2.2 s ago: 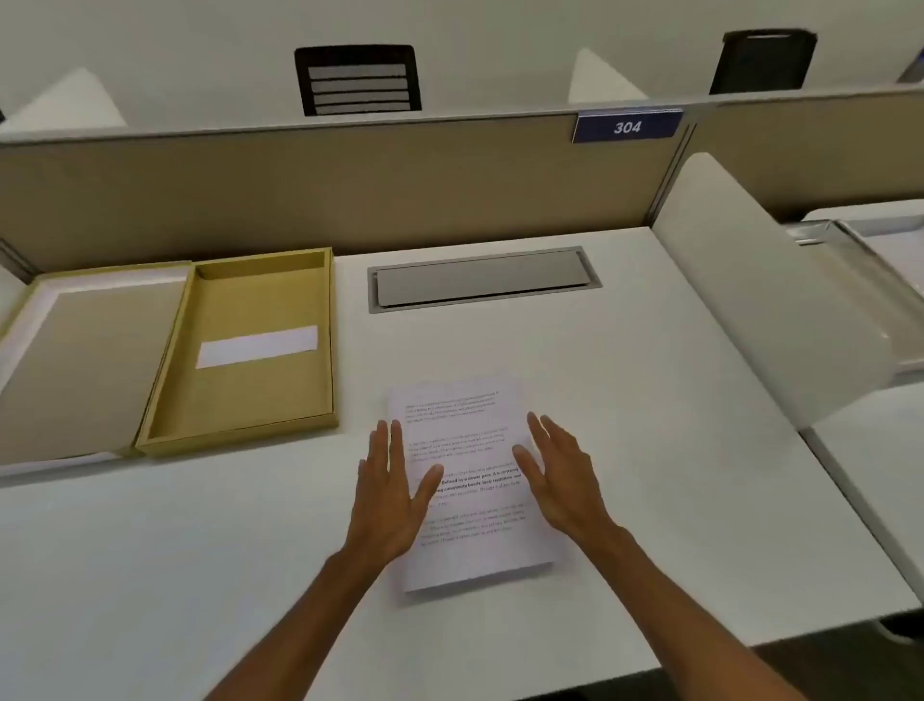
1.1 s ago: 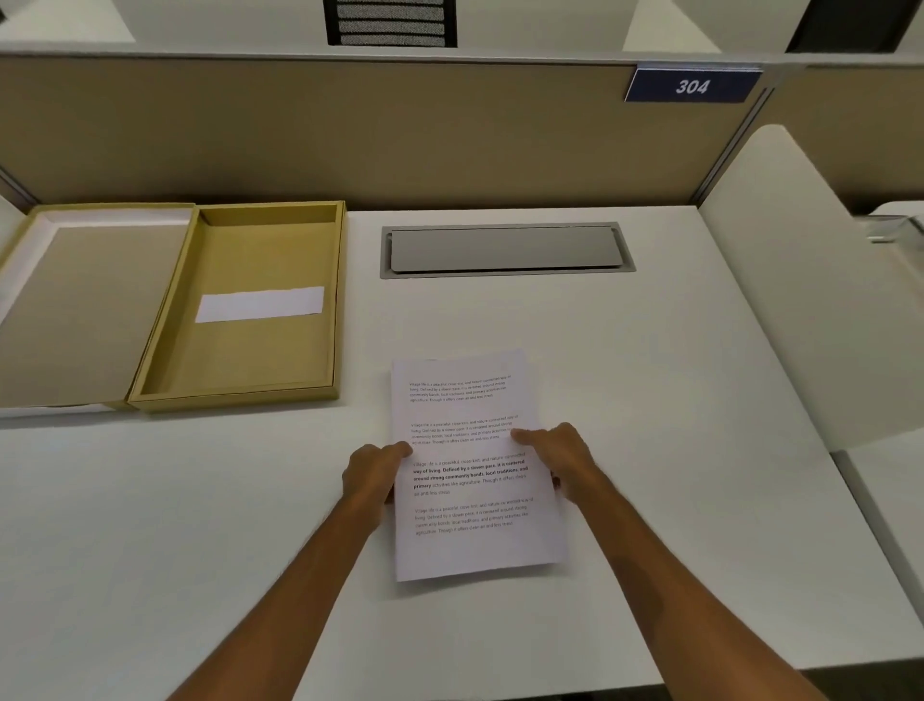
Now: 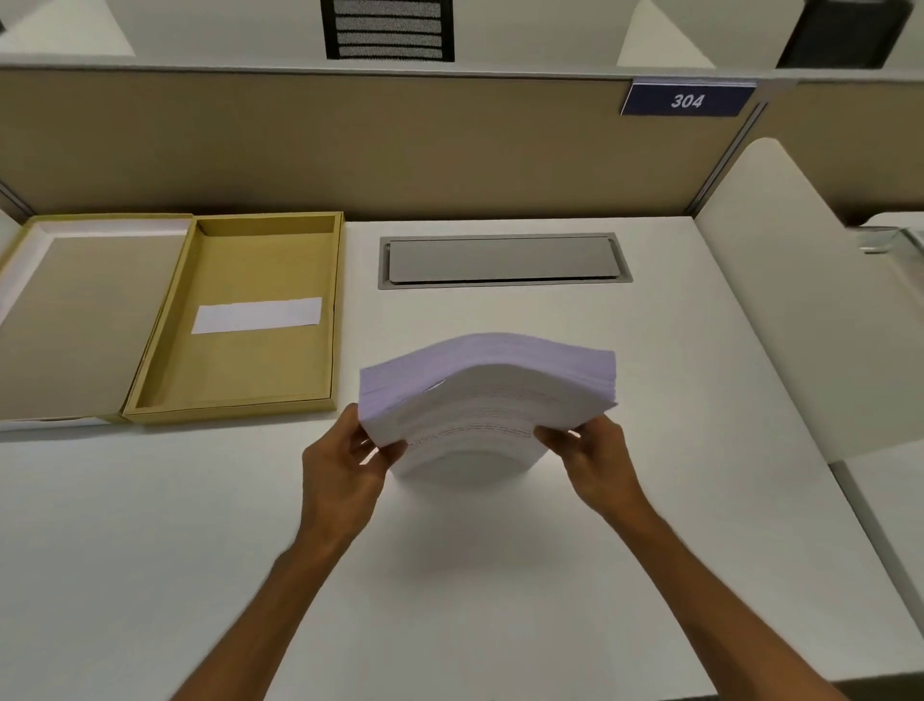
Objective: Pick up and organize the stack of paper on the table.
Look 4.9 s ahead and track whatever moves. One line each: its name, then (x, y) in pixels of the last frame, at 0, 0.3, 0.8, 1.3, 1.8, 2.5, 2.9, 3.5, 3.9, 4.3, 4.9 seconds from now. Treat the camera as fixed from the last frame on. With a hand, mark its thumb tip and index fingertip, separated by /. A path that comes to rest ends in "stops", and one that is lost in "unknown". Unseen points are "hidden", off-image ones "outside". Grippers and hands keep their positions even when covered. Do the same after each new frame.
left hand: (399, 448)/(390, 415) (391, 441)/(397, 410) (389, 445)/(394, 415) (425, 433)/(387, 383) (369, 364)/(387, 374) (354, 351)/(390, 374) (413, 377)/(391, 354) (389, 408)/(382, 377) (387, 407)/(379, 369) (388, 411)/(383, 375) (373, 359)/(394, 369)
right hand: (545, 428)/(542, 400) (540, 422)/(536, 394) (543, 424)/(539, 398) (531, 420)/(561, 371) (585, 359)/(559, 363) (586, 346)/(548, 359) (528, 386)/(547, 355) (554, 397)/(556, 359) (549, 398)/(554, 362) (552, 401)/(556, 365) (572, 362)/(553, 361)

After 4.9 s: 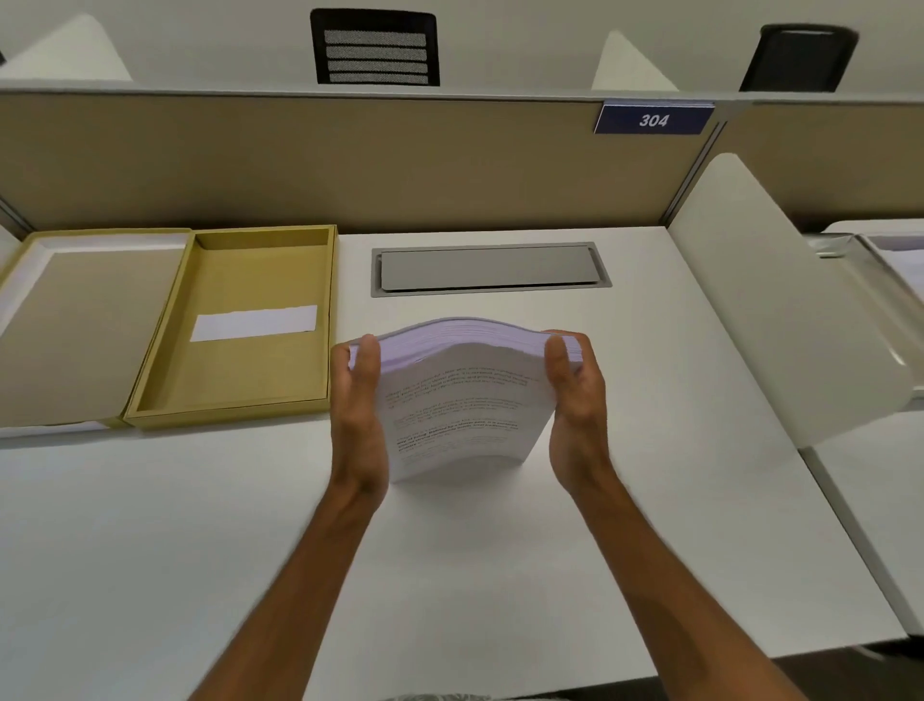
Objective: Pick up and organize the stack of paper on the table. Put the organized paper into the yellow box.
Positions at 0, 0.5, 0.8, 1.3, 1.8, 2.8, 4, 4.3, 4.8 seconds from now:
stack of printed paper: (462, 393) (462, 395) (463, 395) (464, 392) (458, 388) (446, 396) (236, 331) (246, 314) (254, 316)
left hand: (372, 343)/(391, 355) (364, 331)/(380, 356) (365, 331)/(380, 359) (364, 334)/(382, 360) (418, 379)/(383, 342) (363, 400)/(363, 382) (162, 290)/(166, 295) (184, 281)/(184, 288) (203, 286)/(195, 292)
right hand: (551, 344)/(535, 346) (555, 330)/(541, 357) (553, 330)/(537, 347) (550, 326)/(536, 346) (546, 317)/(528, 341) (517, 393)/(515, 361) (295, 297)/(296, 291) (290, 280)/(300, 280) (294, 284)/(307, 288)

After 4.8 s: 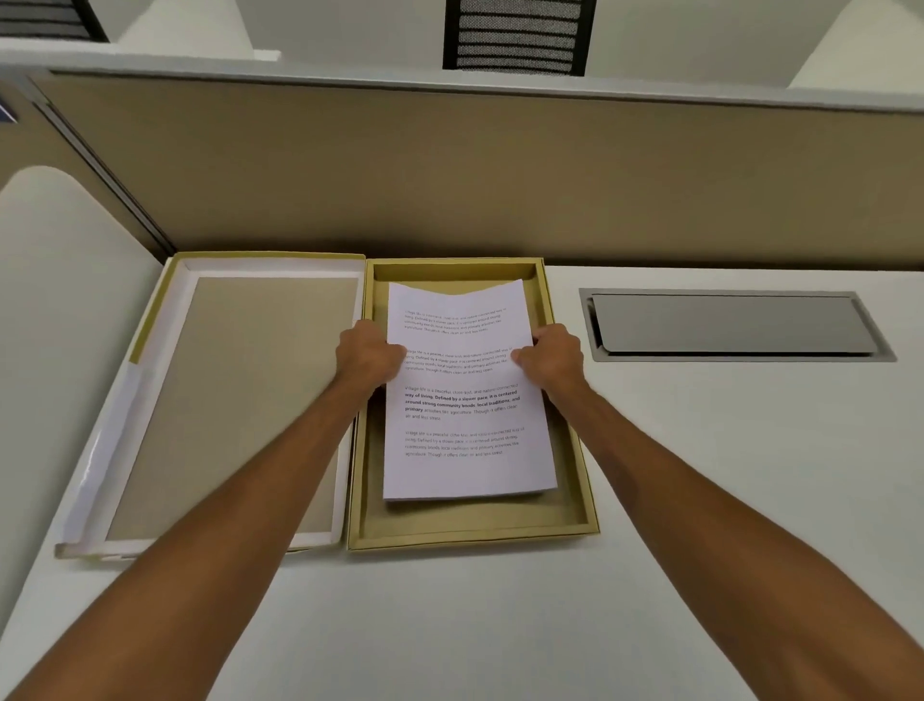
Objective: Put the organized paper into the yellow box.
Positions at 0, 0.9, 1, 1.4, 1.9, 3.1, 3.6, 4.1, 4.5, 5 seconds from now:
left hand: (403, 346)/(390, 352) (426, 348)/(415, 356) (423, 348)/(411, 353) (469, 439)/(403, 366) (452, 501)/(408, 381) (443, 331)/(389, 312) (456, 354)/(405, 306) (463, 501)/(415, 384) (462, 491)/(414, 381) (466, 453)/(391, 377)
right hand: (514, 348)/(525, 350) (513, 338)/(523, 352) (511, 342)/(519, 356) (505, 321)/(516, 308) (440, 302)/(460, 295) (501, 333)/(515, 322) (503, 323)/(528, 310) (444, 294)/(469, 302) (447, 294)/(471, 304) (514, 385)/(532, 363)

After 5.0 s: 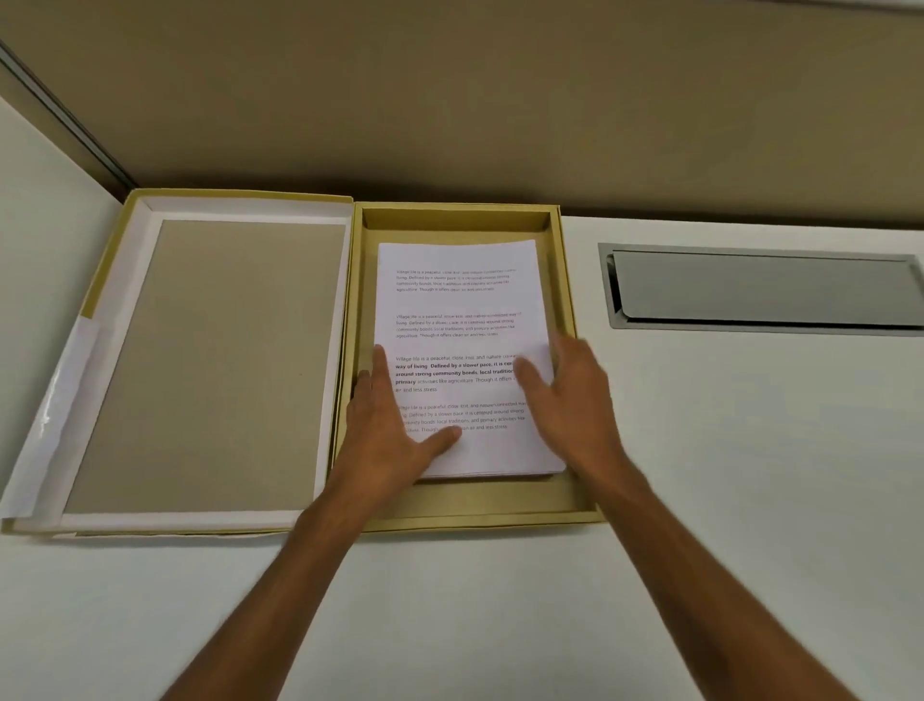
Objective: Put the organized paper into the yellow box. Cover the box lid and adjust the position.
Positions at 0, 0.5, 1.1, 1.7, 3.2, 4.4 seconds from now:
yellow box lid: (202, 358) (202, 358) (202, 358) (202, 358) (315, 282) (468, 363)
left hand: (463, 430)/(380, 341) (451, 424)/(390, 366) (427, 440)/(380, 382) (292, 535)/(291, 551) (343, 538)/(273, 517) (387, 567)/(373, 505)
right hand: (520, 355)/(542, 330) (504, 411)/(531, 390) (510, 433)/(553, 377) (380, 613)/(407, 534) (370, 603)/(396, 525) (615, 511)/(609, 516)

